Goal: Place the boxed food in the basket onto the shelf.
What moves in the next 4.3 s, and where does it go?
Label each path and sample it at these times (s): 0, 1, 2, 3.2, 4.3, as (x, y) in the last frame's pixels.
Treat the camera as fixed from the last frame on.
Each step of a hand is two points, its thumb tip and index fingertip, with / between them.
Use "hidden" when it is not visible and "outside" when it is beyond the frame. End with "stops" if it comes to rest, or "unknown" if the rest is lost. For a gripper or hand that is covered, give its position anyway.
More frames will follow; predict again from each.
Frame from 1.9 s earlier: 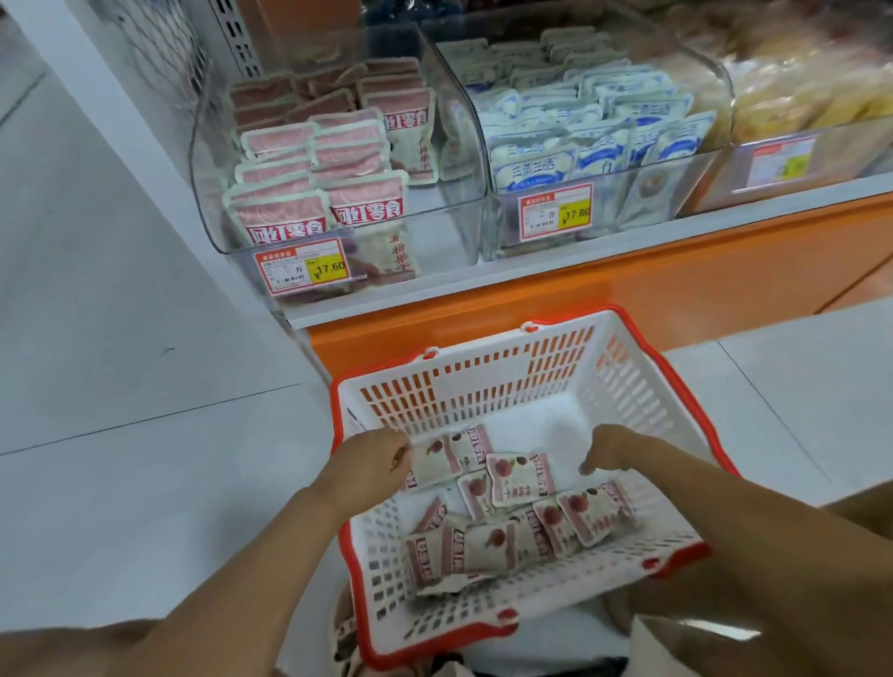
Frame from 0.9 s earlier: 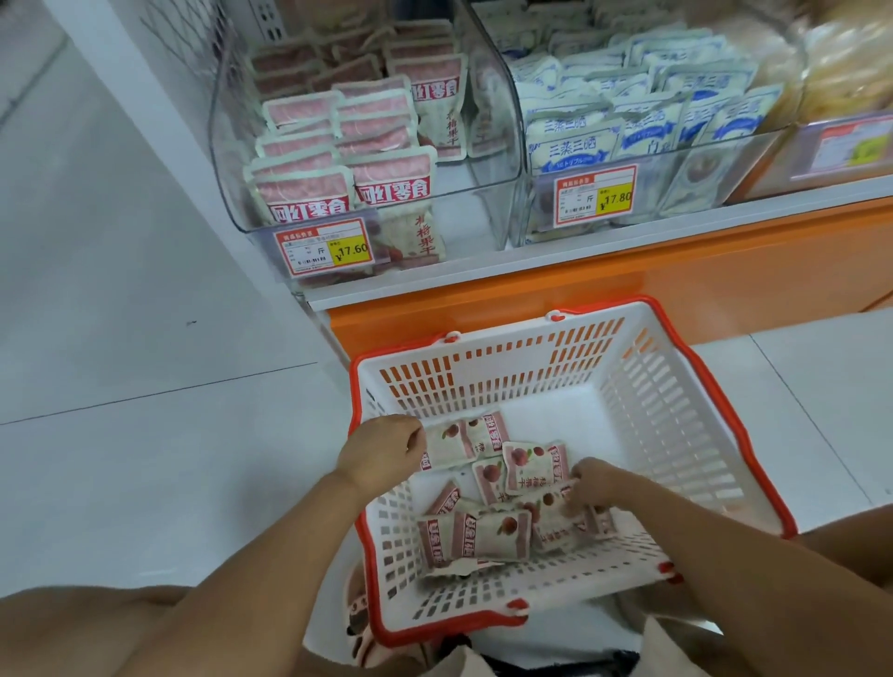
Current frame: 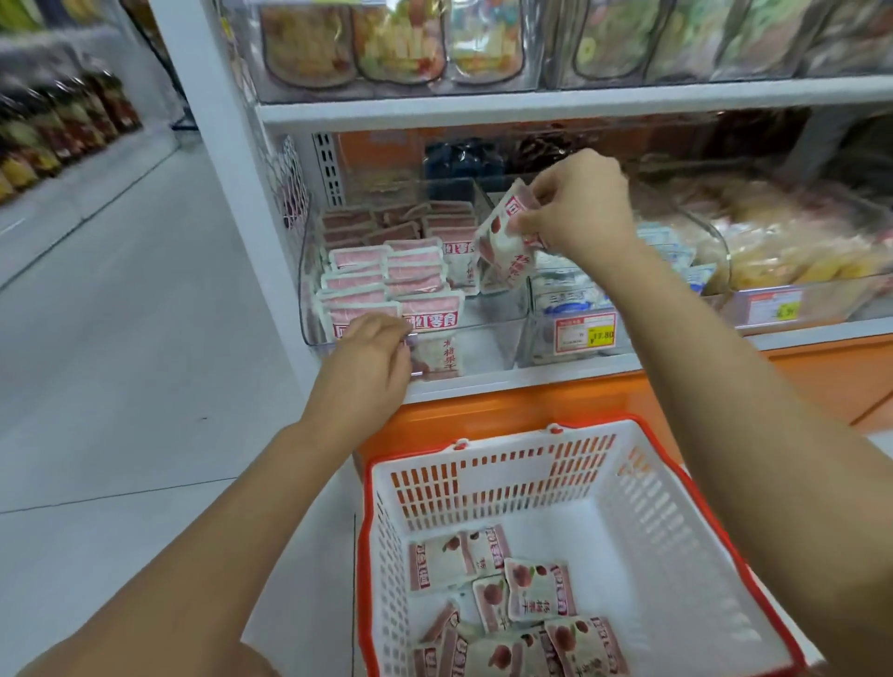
pink and white snack packet: (505, 240) (443, 262) (495, 295) stops
pink and white snack packet: (586, 649) hidden (583, 647) (499, 403) hidden
left hand: (402, 344)/(407, 320) (400, 351)/(407, 314) (424, 547)/(404, 579) (455, 372)/(462, 339) (428, 348)/(437, 313)
right hand: (508, 222)/(517, 208) (452, 252)/(442, 245) (593, 633)/(611, 624) (528, 371)/(548, 387) (456, 264)/(448, 259)

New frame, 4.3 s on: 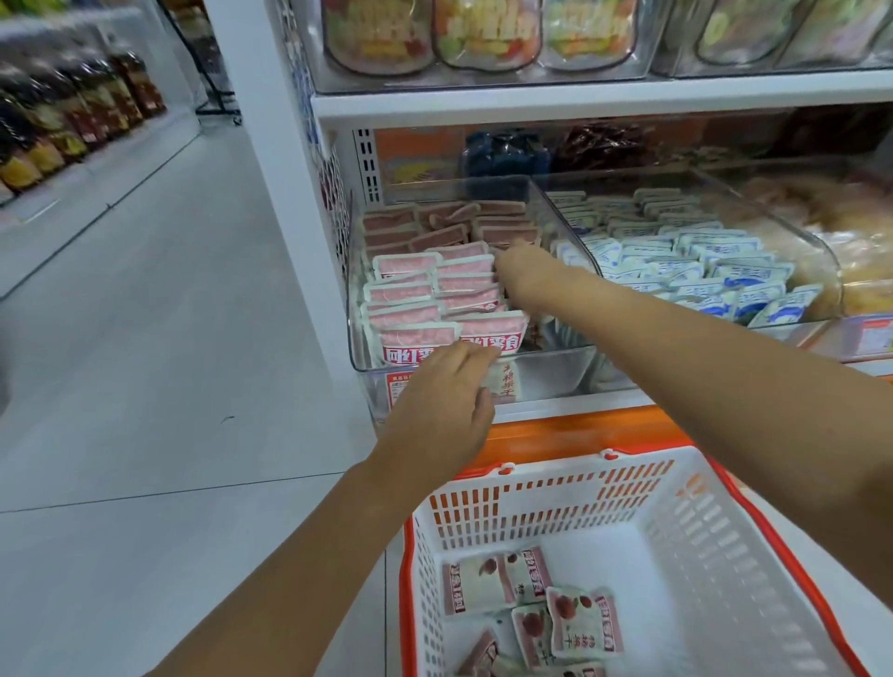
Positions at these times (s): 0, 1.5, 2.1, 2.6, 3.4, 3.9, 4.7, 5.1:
pink and white snack packet: (583, 621) (583, 621) (583, 621) (577, 621) (635, 426) (555, 280) (516, 280) (566, 318)
left hand: (492, 377)/(499, 336) (502, 411)/(505, 367) (457, 580)/(446, 592) (466, 567)/(456, 586) (525, 408)/(523, 398) (484, 369)/(484, 318) (462, 385)/(475, 338) (488, 525)/(487, 524)
right hand: (513, 275)/(501, 267) (528, 264)/(522, 238) (601, 610)/(622, 613) (573, 619)/(611, 622) (619, 431)/(652, 430) (547, 239)/(539, 224) (539, 248)/(532, 221) (539, 404)/(578, 409)

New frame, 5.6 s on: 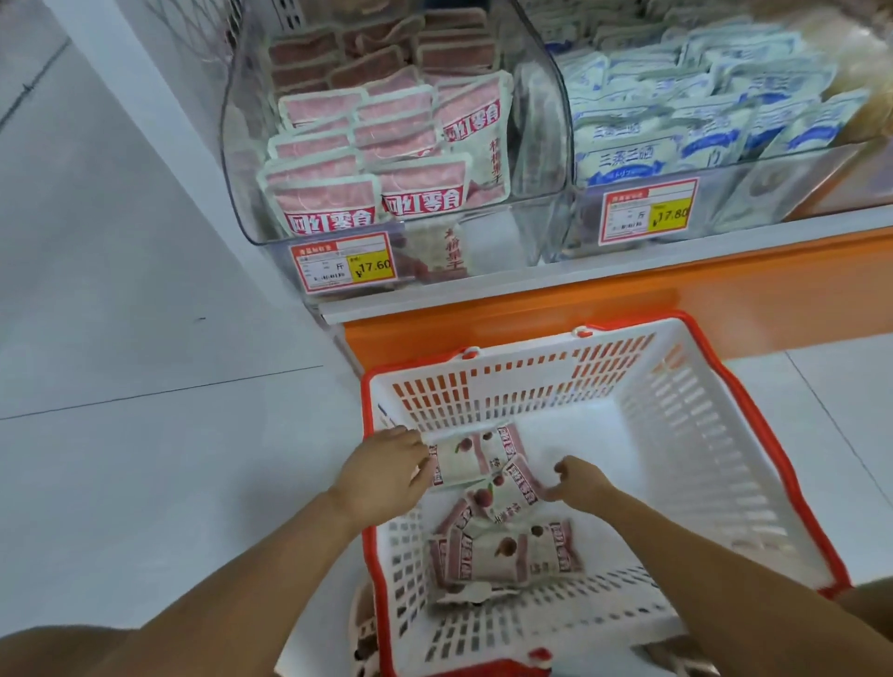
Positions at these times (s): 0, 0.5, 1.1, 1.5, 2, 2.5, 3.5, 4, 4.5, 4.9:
pink and white snack packet: (505, 490) (494, 490) (546, 281) (485, 75) (478, 145) (482, 133) stops
pink and white snack packet: (551, 549) (551, 549) (551, 549) (551, 549) (551, 549) (551, 549) (547, 461) (561, 181) (491, 105) (468, 146)
left hand: (434, 458)/(415, 483) (433, 448)/(418, 469) (456, 285)/(469, 262) (393, 266)/(382, 189) (391, 263)/(385, 195) (435, 400)/(429, 419) (436, 420)/(431, 434) (433, 243)/(437, 190) (396, 239)/(397, 202) (392, 243)/(398, 202)
right hand: (540, 495)/(559, 469) (503, 499)/(516, 497) (558, 288)/(562, 279) (515, 12)/(506, 9) (493, 101)/(477, 89) (531, 368)/(545, 370) (550, 457)/(555, 453) (577, 189)/(586, 182) (493, 33)/(498, 24) (486, 129)/(474, 134)

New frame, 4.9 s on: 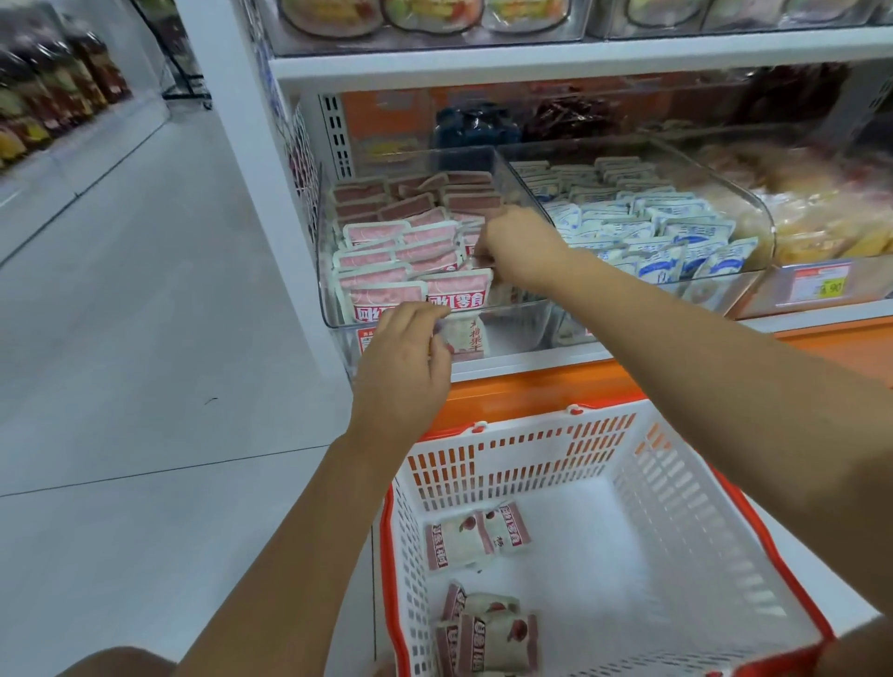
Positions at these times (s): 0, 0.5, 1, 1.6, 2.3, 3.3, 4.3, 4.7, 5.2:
pink and white snack packet: (484, 262) (517, 278) stops
pink and white snack packet: (505, 526) (505, 526) (505, 526) (503, 513) (576, 248) (507, 265) (512, 300) stops
pink and white snack packet: (458, 540) (458, 540) (458, 540) (458, 540) (458, 540) (458, 540) (458, 540) (467, 545) (523, 555)
left hand: (437, 328)/(441, 300) (432, 453)/(424, 472) (441, 489)/(435, 513) (438, 489)/(434, 503) (477, 326)/(486, 315) (427, 324)/(429, 300) (430, 503)/(430, 517) (435, 497)/(438, 509) (441, 491)/(440, 499)
right hand: (499, 252)/(488, 254) (509, 414)/(529, 426) (525, 533)/(539, 537) (506, 518)/(515, 520) (574, 264)/(600, 254) (506, 223)/(498, 215) (480, 543)/(447, 520) (489, 552)/(464, 517) (533, 574)/(528, 573)

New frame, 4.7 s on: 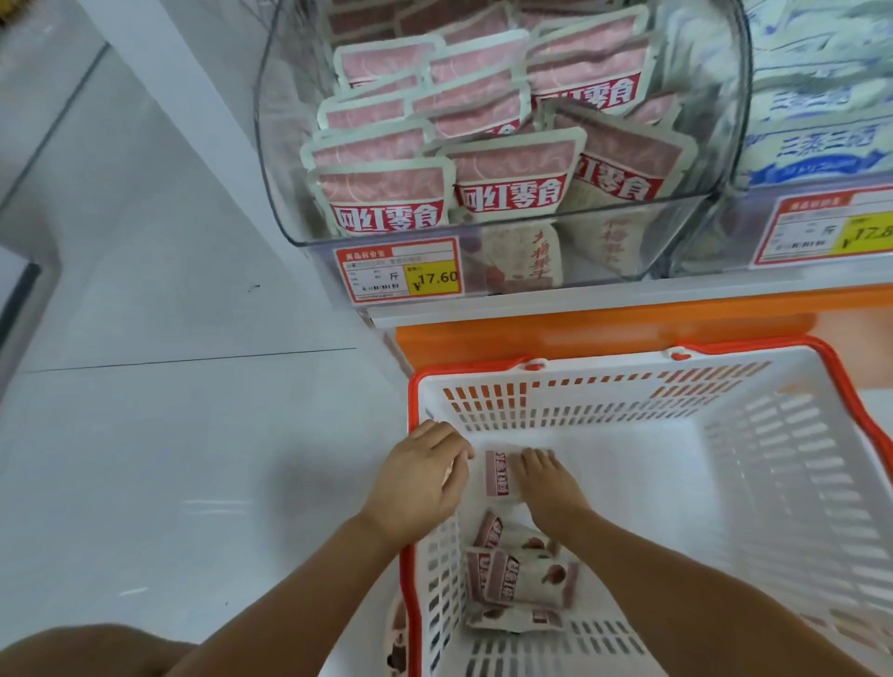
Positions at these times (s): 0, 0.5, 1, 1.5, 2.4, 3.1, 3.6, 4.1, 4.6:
pink and white snack packet: (511, 473) (574, 504) (663, 410) outside (624, 162) (634, 211) stops
pink and white snack packet: (532, 579) (532, 579) (532, 579) (532, 579) (532, 579) (532, 579) (529, 586) (535, 459) (596, 380)
left hand: (468, 453)/(472, 462) (477, 446)/(477, 450) (606, 455)/(602, 433) (601, 121)/(608, 63) (528, 73)/(544, 85) (441, 494)/(419, 503) (426, 483)/(416, 493) (537, 438)/(505, 468) (615, 385)/(605, 361)
right hand: (535, 488)/(510, 447) (582, 529)/(576, 523) (659, 441)/(645, 391) outside (591, 119)/(571, 83) (528, 441)/(547, 441) (550, 585)/(545, 561) (546, 471)/(559, 456) (614, 395)/(600, 218)

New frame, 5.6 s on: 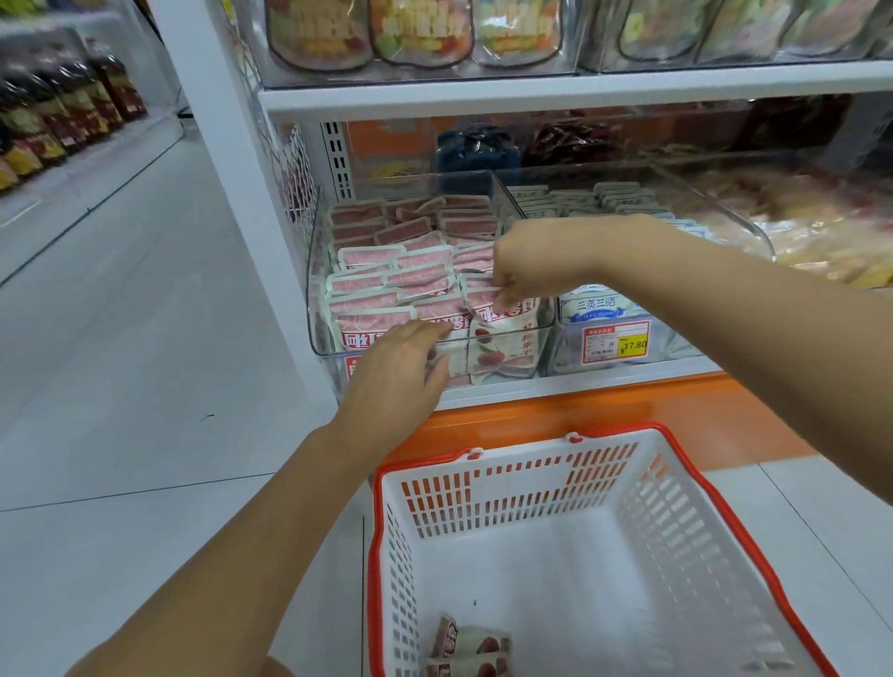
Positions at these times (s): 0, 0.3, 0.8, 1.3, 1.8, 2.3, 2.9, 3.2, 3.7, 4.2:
pink and white snack packet: (504, 332) (501, 341) (501, 353) stops
pink and white snack packet: outside outside outside outside (496, 483) (465, 282) (439, 343) stops
pink and white snack packet: (467, 667) (467, 667) (467, 667) (467, 667) (467, 667) (467, 667) (467, 667) (467, 667) (467, 667) outside
left hand: (448, 344)/(450, 306) (436, 366)/(442, 329) (387, 557)/(391, 559) (379, 547)/(383, 558) (471, 493)/(459, 498) (409, 372)/(415, 354) (395, 360)/(383, 321) (419, 417)/(405, 443) (396, 563)/(390, 557) (374, 571)/(376, 574)
right hand: (490, 307)/(530, 294) (500, 320)/(525, 307) (476, 553)/(489, 550) outside (509, 473)/(506, 473) (466, 276)/(486, 267) (447, 333)/(450, 328) (445, 329)/(462, 335) (442, 555)/(452, 554) outside

